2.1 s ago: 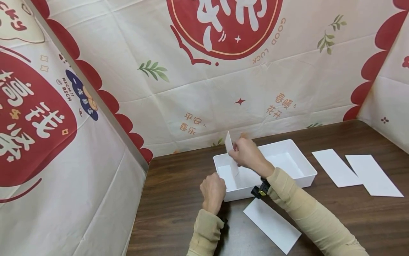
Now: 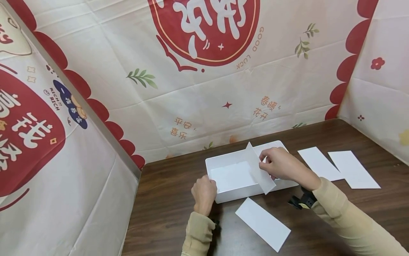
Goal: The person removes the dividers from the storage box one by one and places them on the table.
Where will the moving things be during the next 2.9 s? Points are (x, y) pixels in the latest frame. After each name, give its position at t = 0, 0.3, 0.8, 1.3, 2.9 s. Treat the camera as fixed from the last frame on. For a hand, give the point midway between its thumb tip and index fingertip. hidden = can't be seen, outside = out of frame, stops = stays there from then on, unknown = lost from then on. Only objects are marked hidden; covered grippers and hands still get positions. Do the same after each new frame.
white plastic divider: (259, 169) (265, 176) (272, 183) hidden hidden
right hand: (267, 165) (271, 171) (279, 179) unknown

